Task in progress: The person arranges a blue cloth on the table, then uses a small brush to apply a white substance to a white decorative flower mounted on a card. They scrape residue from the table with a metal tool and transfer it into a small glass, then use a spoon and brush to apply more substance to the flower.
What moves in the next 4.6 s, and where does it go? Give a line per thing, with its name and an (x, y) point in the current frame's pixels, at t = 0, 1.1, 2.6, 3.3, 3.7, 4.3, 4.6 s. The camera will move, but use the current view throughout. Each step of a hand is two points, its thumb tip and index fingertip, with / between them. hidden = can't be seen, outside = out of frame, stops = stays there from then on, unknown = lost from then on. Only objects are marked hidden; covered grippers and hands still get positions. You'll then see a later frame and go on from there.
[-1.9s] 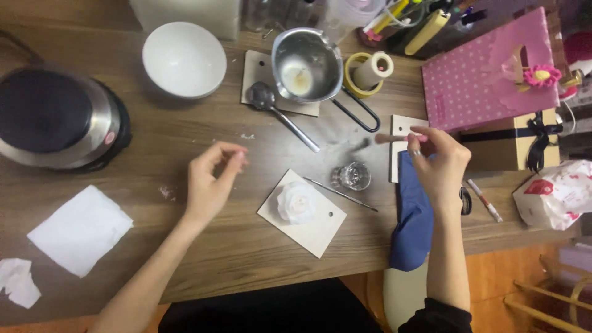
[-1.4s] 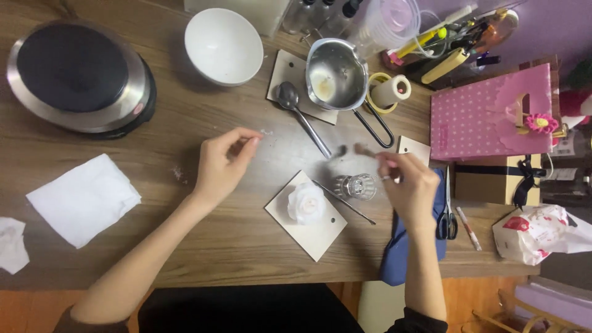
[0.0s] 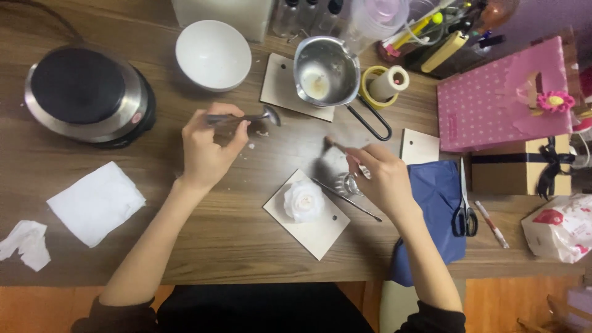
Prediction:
pink-handled makeup brush: (348, 154) (309, 144) (270, 153) (359, 138) (319, 158) (354, 154) (294, 152)
long metal spoon: (243, 117) (220, 124) (196, 116) (191, 113) (194, 115) (210, 123) (210, 123)
left hand: (246, 118)/(244, 116) (215, 125)/(216, 124) (182, 113)/(184, 115) (177, 110)/(179, 113) (181, 112)/(184, 116) (200, 120)/(202, 123) (199, 121)/(201, 124)
right hand: (351, 158)/(346, 151) (318, 152)/(310, 146) (279, 156)/(275, 155) (366, 145)/(359, 138) (319, 166)/(312, 155) (357, 156)/(353, 151) (295, 154)/(293, 149)

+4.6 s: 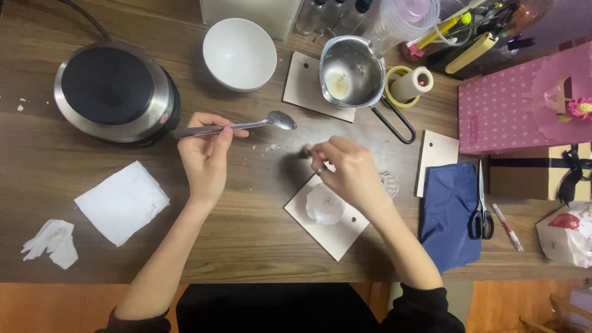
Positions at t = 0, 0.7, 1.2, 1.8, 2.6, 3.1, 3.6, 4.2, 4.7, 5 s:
pink-handled makeup brush: (318, 156) (334, 150) (316, 159) (292, 55) (299, 137) (285, 153) (284, 162) (268, 160) (267, 158) (290, 133)
long metal spoon: (237, 127) (231, 125) (230, 125) (223, 123) (217, 121) (219, 121) (219, 122) (214, 122) (203, 118) (205, 120)
left hand: (229, 125)/(230, 128) (223, 124)/(226, 126) (223, 124)/(225, 126) (214, 124)/(216, 126) (211, 121)/(213, 123) (213, 123)/(215, 124) (213, 123)/(215, 124) (208, 123)/(212, 124) (195, 123)/(203, 123) (196, 123)/(204, 124)
right hand: (318, 158)/(317, 154) (339, 150)/(336, 148) (318, 161)/(314, 154) (304, 57)/(297, 58) (306, 141)/(302, 135) (297, 155)/(293, 154) (284, 168)/(282, 161) (275, 166)/(273, 164) (274, 169)/(277, 170) (290, 143)/(291, 142)

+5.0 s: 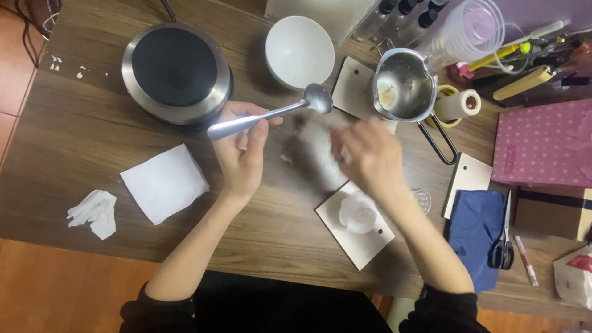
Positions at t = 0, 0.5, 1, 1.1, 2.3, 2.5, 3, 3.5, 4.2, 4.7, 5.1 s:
pink-handled makeup brush: (339, 137) (307, 164) (296, 149) (298, 167) (305, 161) (342, 154) (336, 147) (250, 161) (281, 161) (272, 186) (264, 168)
long metal spoon: (271, 114) (269, 113) (264, 111) (264, 111) (265, 112) (264, 118) (203, 178) (174, 211) (189, 206) stops
left hand: (264, 116)/(268, 118) (263, 117)/(266, 118) (256, 114)/(259, 114) (256, 115)/(261, 114) (257, 113)/(260, 114) (258, 115)/(262, 121) (202, 179)/(208, 172) (165, 217)/(175, 212) (181, 212)/(192, 208) (184, 210)/(192, 207) (179, 213)/(189, 209)
right hand: (337, 147)/(338, 146) (320, 172)/(316, 170) (308, 157)/(305, 156) (307, 177)/(305, 177) (316, 171)/(315, 173) (346, 161)/(342, 155) (327, 148)/(328, 143) (248, 166)/(248, 159) (283, 169)/(278, 157) (275, 193)/(272, 184) (266, 172)/(266, 169)

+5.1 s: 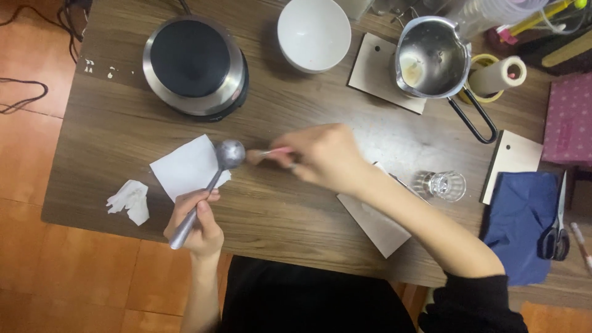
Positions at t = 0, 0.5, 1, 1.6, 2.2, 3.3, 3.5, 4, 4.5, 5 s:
pink-handled makeup brush: (276, 153) (299, 123) (332, 136) (321, 148) (301, 139) (295, 146) (294, 143) (293, 144) (298, 148) (396, 9)
long metal spoon: (207, 192) (206, 191) (216, 192) (250, 172) (243, 168) (238, 166) (239, 166) (239, 165) (237, 165) (280, 27)
left hand: (199, 199)/(208, 195) (195, 200)/(202, 196) (204, 201)/(210, 192) (245, 168)/(255, 174) (234, 163)/(248, 169) (227, 160)/(243, 167) (227, 161)/(244, 167) (228, 161)/(244, 167) (224, 160)/(242, 167) (273, 15)/(284, 29)
right hand: (278, 156)/(278, 153) (298, 121)/(305, 120) (336, 133)/(335, 133) (324, 151)/(328, 152) (299, 139)/(305, 145) (290, 144)/(296, 148) (293, 141)/(300, 145) (293, 143)/(301, 148) (295, 155)/(303, 154) outside/(408, 3)

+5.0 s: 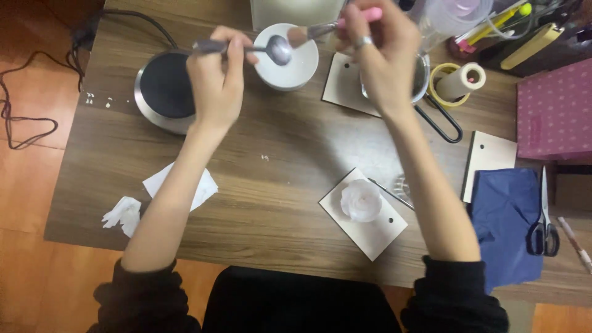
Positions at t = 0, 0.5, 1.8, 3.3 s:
pink-handled makeup brush: (336, 26) (304, 52) (312, 52) hidden
long metal spoon: (243, 48) (247, 44) (248, 47) (198, 109)
left hand: (235, 39)/(249, 50) (244, 33)/(253, 43) (242, 37)/(249, 49) (185, 124)/(199, 114)
right hand: (350, 10)/(346, 20) (315, 38)/(313, 48) (318, 45)/(316, 52) (250, 87)/(247, 80)

